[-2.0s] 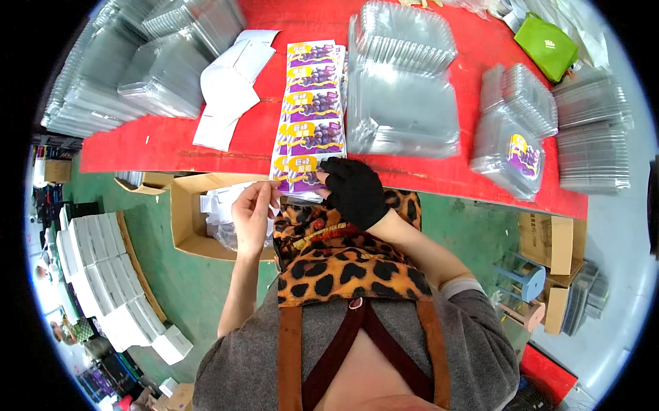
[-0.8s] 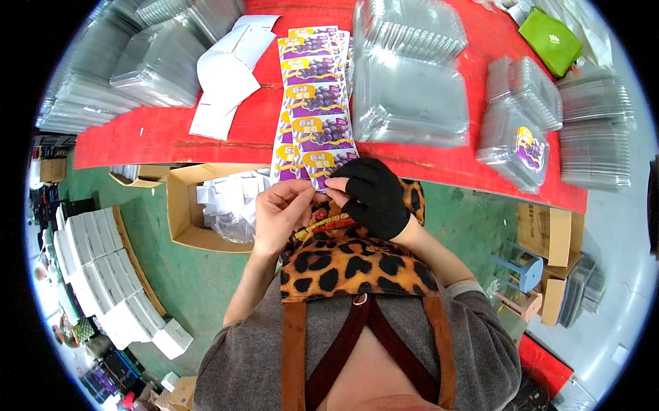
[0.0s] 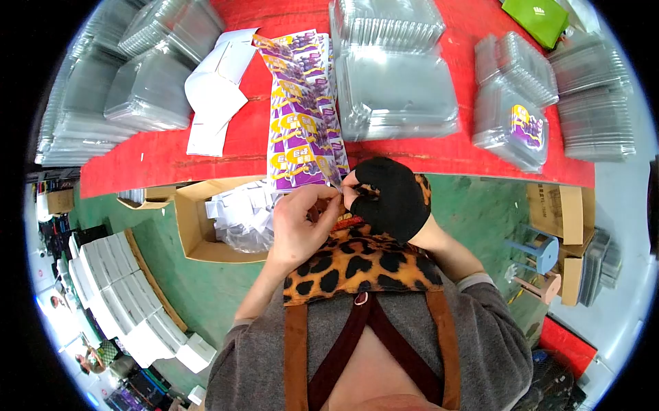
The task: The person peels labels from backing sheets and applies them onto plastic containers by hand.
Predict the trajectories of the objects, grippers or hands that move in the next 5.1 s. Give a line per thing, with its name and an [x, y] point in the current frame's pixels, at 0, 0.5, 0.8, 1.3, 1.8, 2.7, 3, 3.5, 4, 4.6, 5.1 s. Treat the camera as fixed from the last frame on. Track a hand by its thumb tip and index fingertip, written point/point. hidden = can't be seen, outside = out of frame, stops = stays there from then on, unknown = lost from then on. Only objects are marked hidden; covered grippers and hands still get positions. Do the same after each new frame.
grape label backing sheet: [304, 103] [299, 124] [291, 121] [303, 121] [304, 119] [294, 160] [315, 178] [287, 92] [284, 84] [299, 35] [306, 44]
purple and yellow grape label: [328, 172] [336, 186] [344, 155] [413, 65] [406, 69] [408, 82] [408, 82] [408, 82] [414, 66] hidden hidden
purple and yellow grape label: [314, 139] [309, 153] [302, 143] [317, 129] [319, 132] [330, 193] [397, 140] [474, 85] [509, 83] [438, 94] [409, 86]
purple and yellow grape label: [300, 98] [298, 122] [288, 119] [297, 115] [301, 119] [298, 167] hidden hidden hidden hidden hidden
purple and yellow grape label: [285, 66] [291, 91] [278, 92] [283, 94] [288, 97] [283, 143] hidden hidden hidden hidden hidden
purple and yellow grape label: [273, 45] [285, 65] [273, 66] [269, 73] [275, 75] [272, 116] hidden hidden hidden hidden hidden
clear plastic clamshell container: [397, 95] [397, 95] [397, 95] [397, 95] [397, 95] [397, 95] [397, 95] [397, 95] [407, 78] [419, 41] [418, 48]
left hand: [332, 199]/[331, 197] [334, 200]/[337, 202] [338, 187]/[347, 188] [319, 174]/[330, 174] [320, 170]/[330, 160] [340, 205]/[342, 190] [330, 206]/[332, 191] [307, 101]/[307, 95] [302, 89]/[309, 80] [298, 26]/[350, 23] [304, 37]/[351, 32]
right hand: [352, 192]/[351, 182] [348, 176]/[347, 173] [372, 178]/[370, 165] [421, 94]/[417, 81] [392, 117]/[379, 89] [361, 195]/[348, 178] [425, 143]/[419, 130] [486, 97]/[469, 98] [512, 94]/[487, 82] [447, 118]/[443, 101] [420, 105]/[411, 90]

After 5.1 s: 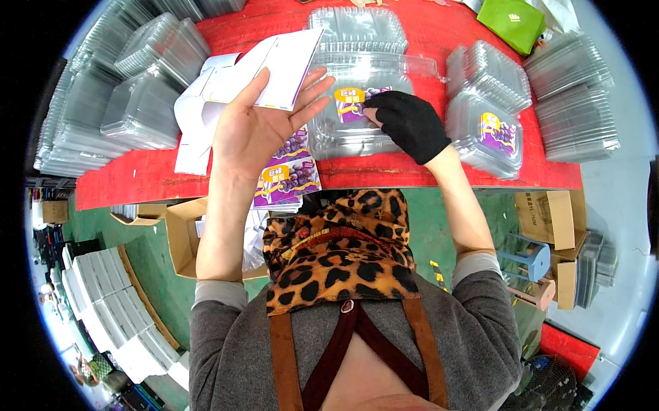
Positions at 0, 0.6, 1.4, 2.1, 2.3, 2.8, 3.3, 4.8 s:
grape label backing sheet: [266, 74] [272, 84] [271, 98] [270, 78] [317, 98] [319, 120] [311, 110] [305, 45]
purple and yellow grape label: [360, 104] [367, 104] [368, 90] hidden hidden hidden hidden hidden
purple and yellow grape label: hidden hidden hidden hidden hidden [303, 82] [318, 93] [357, 102]
clear plastic clamshell container: [360, 116] [360, 116] [373, 99] [370, 82] hidden hidden hidden hidden
left hand: [262, 68]/[306, 59] [266, 82]/[307, 71] [268, 99]/[302, 90] [281, 87]/[284, 74] [319, 113]/[316, 92] [313, 102]/[315, 92] [326, 114]/[322, 114] [249, 43]/[284, 30]
right hand: [380, 121]/[369, 107] [426, 124]/[433, 115] [441, 128]/[432, 122] [471, 116]/[466, 105] [447, 97]/[448, 82] [365, 158]/[383, 158] [340, 107]/[336, 86] [367, 123]/[364, 109]

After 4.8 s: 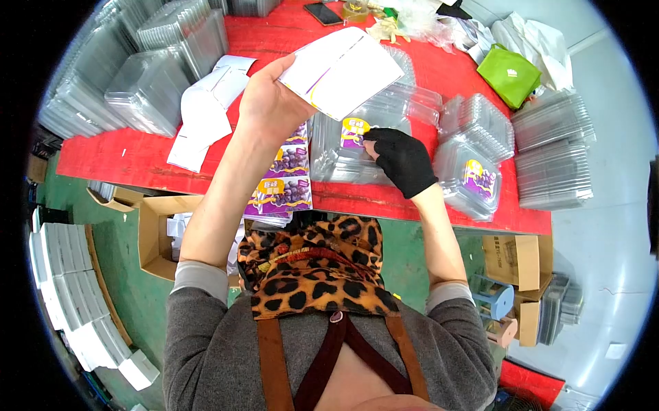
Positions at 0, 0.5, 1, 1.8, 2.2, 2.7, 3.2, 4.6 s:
grape label backing sheet: [338, 72] [338, 84] [340, 89] [337, 103] [333, 101] [335, 125] [336, 151] [314, 71]
purple and yellow grape label: hidden hidden hidden hidden hidden hidden [336, 87] [374, 205]
clear plastic clamshell container: [355, 149] [355, 149] [362, 148] [385, 138] hidden hidden hidden hidden
left hand: [290, 56]/[321, 53] [291, 63]/[321, 62] [293, 66]/[325, 63] [297, 76]/[318, 75] [291, 86]/[306, 81] [313, 110]/[320, 100] [335, 112]/[335, 107] [274, 61]/[305, 55]
right hand: [370, 154]/[369, 141] [408, 157]/[417, 144] [421, 167]/[417, 164] [444, 160]/[431, 155] [446, 157]/[434, 150] [384, 159]/[383, 152] [369, 206]/[374, 202] [400, 204]/[394, 193]

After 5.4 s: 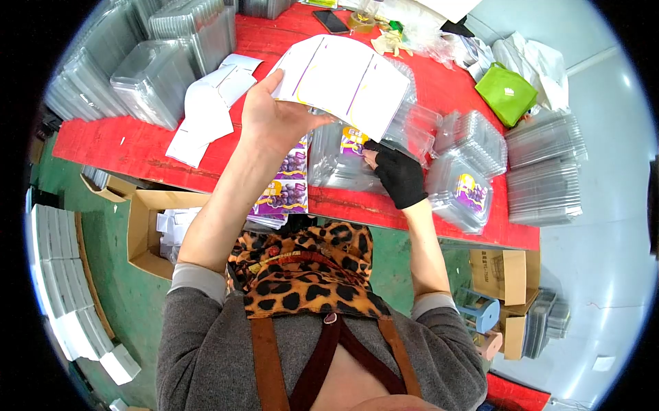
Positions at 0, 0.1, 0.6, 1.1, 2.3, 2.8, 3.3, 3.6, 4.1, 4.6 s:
grape label backing sheet: [338, 82] [338, 84] [341, 88] [341, 91] [336, 122] [343, 131] [337, 152] [335, 165] [340, 177] [339, 143]
purple and yellow grape label: hidden hidden hidden hidden hidden hidden [336, 102] [334, 120] [350, 131] [480, 170]
clear plastic clamshell container: [348, 159] [348, 159] [348, 159] [363, 158] [417, 152] hidden hidden hidden hidden hidden
left hand: [284, 71]/[313, 64] [287, 70]/[315, 64] [287, 74]/[317, 67] [285, 76]/[313, 73] [293, 99]/[305, 92] [339, 121]/[336, 110] [337, 121]/[335, 114] [343, 129]/[340, 125] [347, 152]/[336, 140] [278, 113]/[295, 106]
right hand: [370, 163]/[367, 150] [367, 168]/[367, 150] [409, 170]/[416, 162] [420, 171]/[409, 171] [460, 151]/[468, 135] [388, 135]/[385, 136] [375, 187]/[386, 176] [357, 140]/[355, 121] [371, 144]/[371, 136] [484, 188]/[484, 182]

